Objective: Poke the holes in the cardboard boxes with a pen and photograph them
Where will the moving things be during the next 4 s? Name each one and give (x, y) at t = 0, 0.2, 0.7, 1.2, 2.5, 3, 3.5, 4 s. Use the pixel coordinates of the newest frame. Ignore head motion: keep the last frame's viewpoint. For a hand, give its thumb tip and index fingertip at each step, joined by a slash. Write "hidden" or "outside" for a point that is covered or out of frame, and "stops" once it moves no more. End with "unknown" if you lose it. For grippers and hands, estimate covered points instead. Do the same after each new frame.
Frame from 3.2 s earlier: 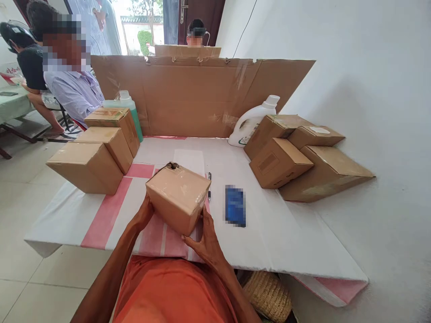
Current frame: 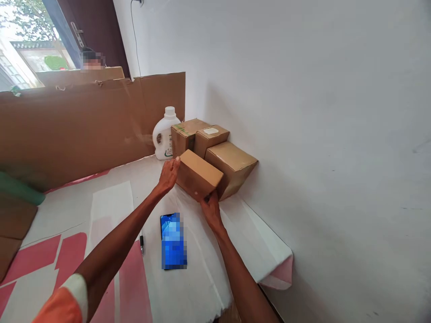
small cardboard box with dark printed logo: (198, 175) (175, 182) (65, 271) (39, 309) (48, 307) outside outside outside
left hand: (179, 157)/(183, 166) (140, 183)/(152, 181) unknown
right hand: (196, 192)/(206, 181) (178, 197)/(185, 185) (98, 271)/(111, 240) (85, 278)/(95, 258) (101, 301)/(118, 261) (80, 288)/(118, 243) (67, 307)/(86, 274) (117, 249)/(127, 242)

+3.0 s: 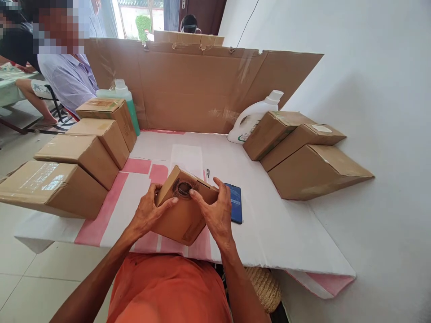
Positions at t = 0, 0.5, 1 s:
small cardboard box with dark printed logo: (183, 207) (174, 215) (169, 227)
left hand: (177, 196)/(166, 190) (167, 193)/(161, 172) (154, 201)/(151, 189)
right hand: (192, 188)/(210, 178) (177, 195)/(189, 185) (203, 183)/(206, 183)

